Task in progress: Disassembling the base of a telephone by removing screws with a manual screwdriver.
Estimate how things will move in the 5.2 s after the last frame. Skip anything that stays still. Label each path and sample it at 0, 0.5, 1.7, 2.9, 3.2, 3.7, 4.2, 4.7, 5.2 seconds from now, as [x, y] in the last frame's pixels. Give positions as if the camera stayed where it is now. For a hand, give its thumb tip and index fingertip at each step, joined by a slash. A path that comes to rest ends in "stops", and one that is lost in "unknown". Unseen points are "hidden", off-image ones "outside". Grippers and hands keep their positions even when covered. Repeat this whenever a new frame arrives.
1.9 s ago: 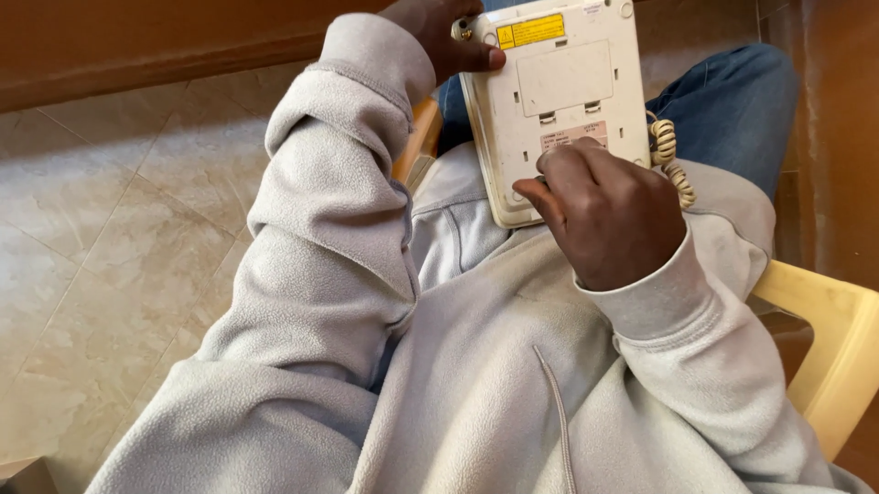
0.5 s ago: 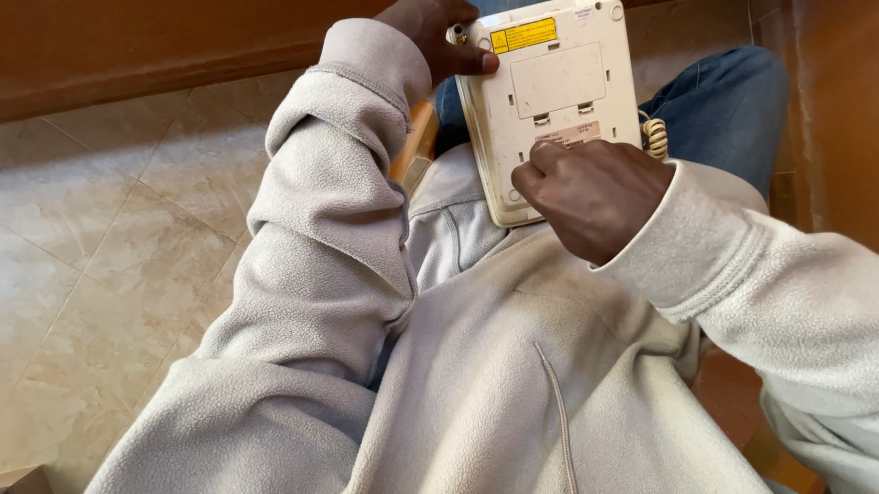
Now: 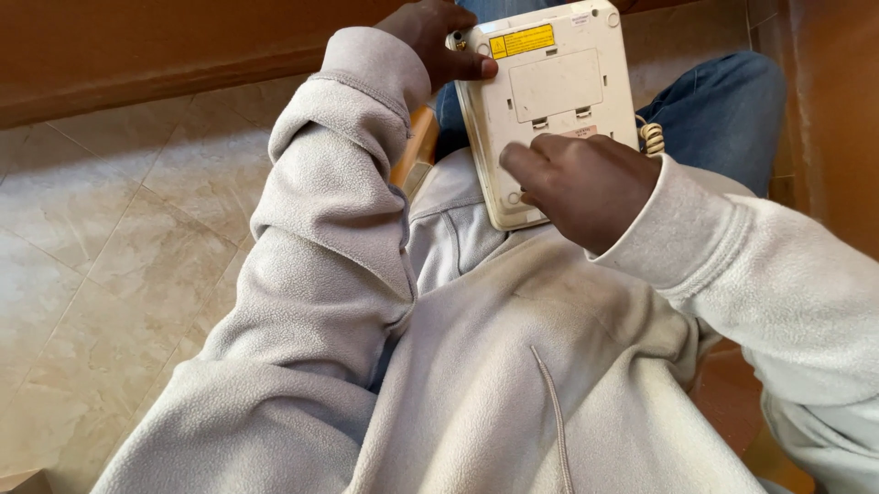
black-handled screwdriver: hidden hidden hidden [540, 179] [543, 179] [550, 179] [558, 180] [556, 167] [563, 172]
right hand: [548, 191]/[532, 182] [550, 177]/[541, 187] [505, 174]/[573, 154] [519, 206]/[551, 176] [539, 183]/[551, 189] [522, 184]/[526, 178] [523, 203]/[547, 155] [556, 169]/[557, 143] [569, 173]/[581, 150]

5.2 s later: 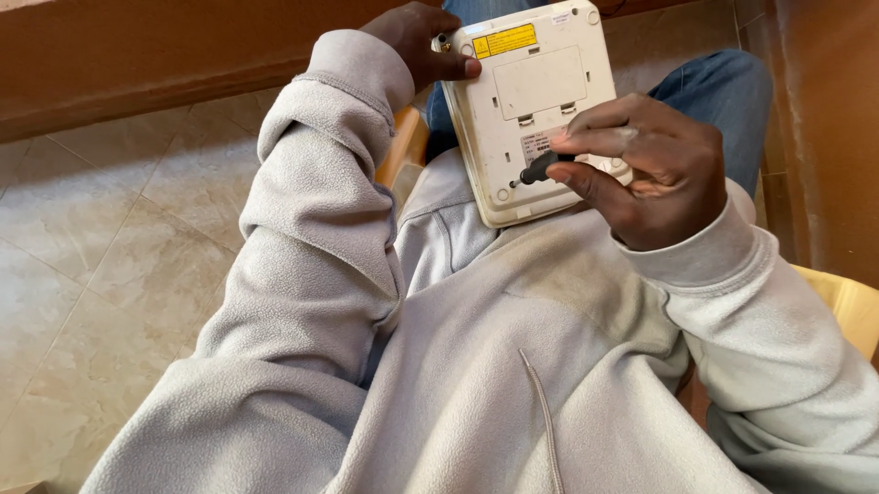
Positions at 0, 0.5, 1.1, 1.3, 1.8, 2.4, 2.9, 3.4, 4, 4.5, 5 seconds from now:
white telephone base: [532, 113] [535, 110] [532, 110] [532, 110] [545, 103] [547, 104] [545, 106] [546, 103] [544, 105] stops
black-handled screwdriver: [541, 166] [538, 172] [540, 159] [538, 162] [543, 155] [549, 169] [545, 164] [554, 167] [555, 169] [550, 167] [566, 158]
left hand: [480, 68]/[453, 60] [481, 68]/[458, 59] [484, 72]/[462, 43] [480, 90]/[507, 37] [533, 179]/[554, 143] [564, 192]/[558, 166] [558, 194]/[562, 165] [556, 196]/[541, 169] [549, 197]/[543, 162] [545, 198]/[534, 166] [512, 176]/[536, 171]
right hand: [547, 167]/[557, 143] [550, 182]/[546, 177] [550, 162]/[555, 134] [553, 161]/[546, 150] [577, 150]/[558, 156] [572, 178]/[573, 170] [571, 181]/[563, 177] [577, 171]/[562, 153] [553, 189]/[574, 165] [548, 177]/[577, 162] [564, 165]/[583, 141]

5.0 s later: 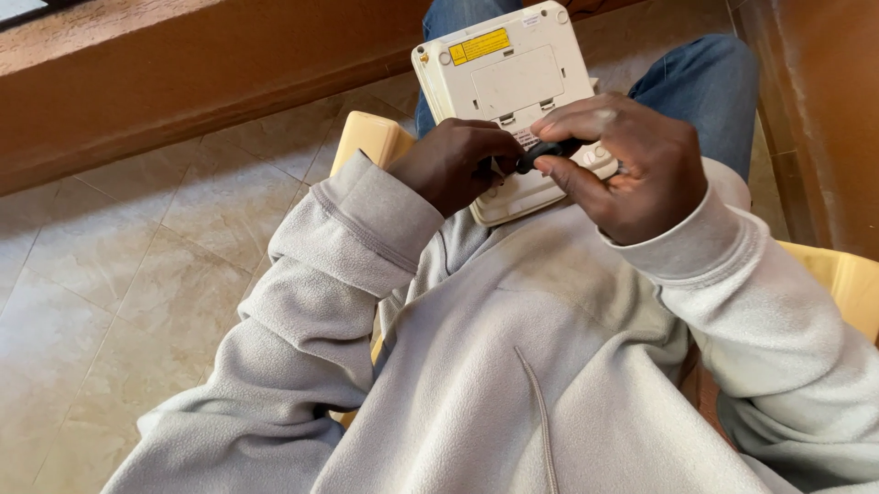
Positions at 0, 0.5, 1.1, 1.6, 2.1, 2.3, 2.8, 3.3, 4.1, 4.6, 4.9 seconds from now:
white telephone base: [512, 111] [511, 112] [516, 111] [507, 112] [496, 111] stops
black-handled screwdriver: [538, 155] [593, 135] [625, 195] [614, 200] [612, 197] [608, 189] [613, 199] [594, 193] [591, 178] [592, 180] [640, 148]
white handset with coiled cord: hidden [622, 184] [617, 128] [602, 114] [596, 148] [598, 145] [587, 148] [591, 138] [590, 142] [578, 140] [596, 138]
left hand: [494, 177]/[516, 170] [504, 177]/[501, 183] [497, 186]/[492, 135] [468, 182]/[475, 99] [454, 152]/[465, 97] [448, 153]/[465, 97] [451, 155]/[466, 99] [447, 154]/[466, 98] [448, 150]/[456, 92] [444, 151]/[454, 90] [438, 154]/[453, 94]
right hand: [531, 161]/[544, 137] [587, 129]/[617, 100] [612, 158]/[609, 157] [602, 159]/[605, 173] [607, 160]/[620, 180] [610, 148]/[621, 171] [607, 159]/[591, 148] [585, 146]/[575, 131] [578, 131]/[575, 125] [585, 126]/[593, 117] [638, 96]/[638, 87]

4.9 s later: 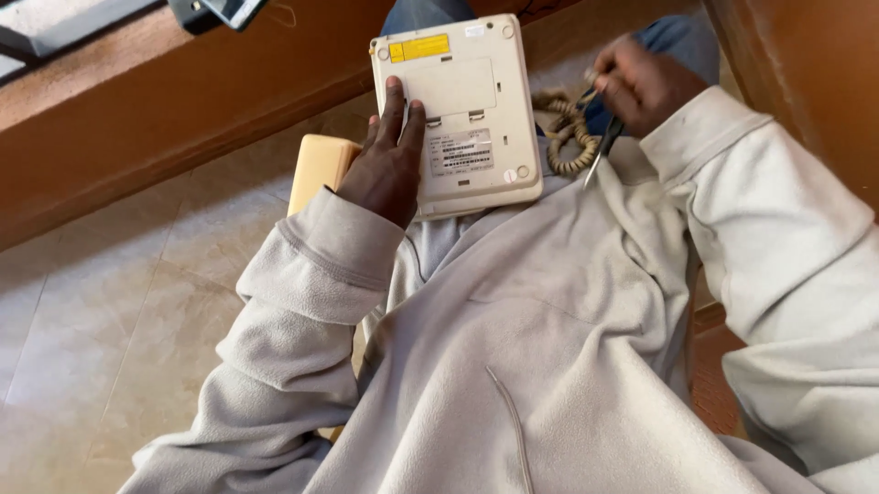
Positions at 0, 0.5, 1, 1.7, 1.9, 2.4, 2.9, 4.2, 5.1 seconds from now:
white telephone base: [455, 117] [459, 119] [458, 101] [459, 99] [459, 101] [462, 116] [457, 114] [461, 119] outside
black-handled screwdriver: [610, 136] [571, 59] [556, 70] outside [608, 15] [565, 99] [582, 83] [561, 99] outside
white handset with coiled cord: [566, 130] [552, 65] [535, 57] stops
left hand: [410, 163]/[417, 103] [408, 162]/[423, 109] [403, 171]/[427, 96] [400, 162]/[427, 89] [398, 162]/[426, 90] [398, 168]/[424, 103] [389, 187]/[426, 99] [408, 174]/[432, 99] outside
right hand: [600, 84]/[601, 75] [580, 12]/[589, 25] [571, 70]/[581, 49] outside [613, 28]/[625, 21] [564, 76]/[557, 102] [515, 114]/[554, 108] [525, 124]/[548, 109] outside

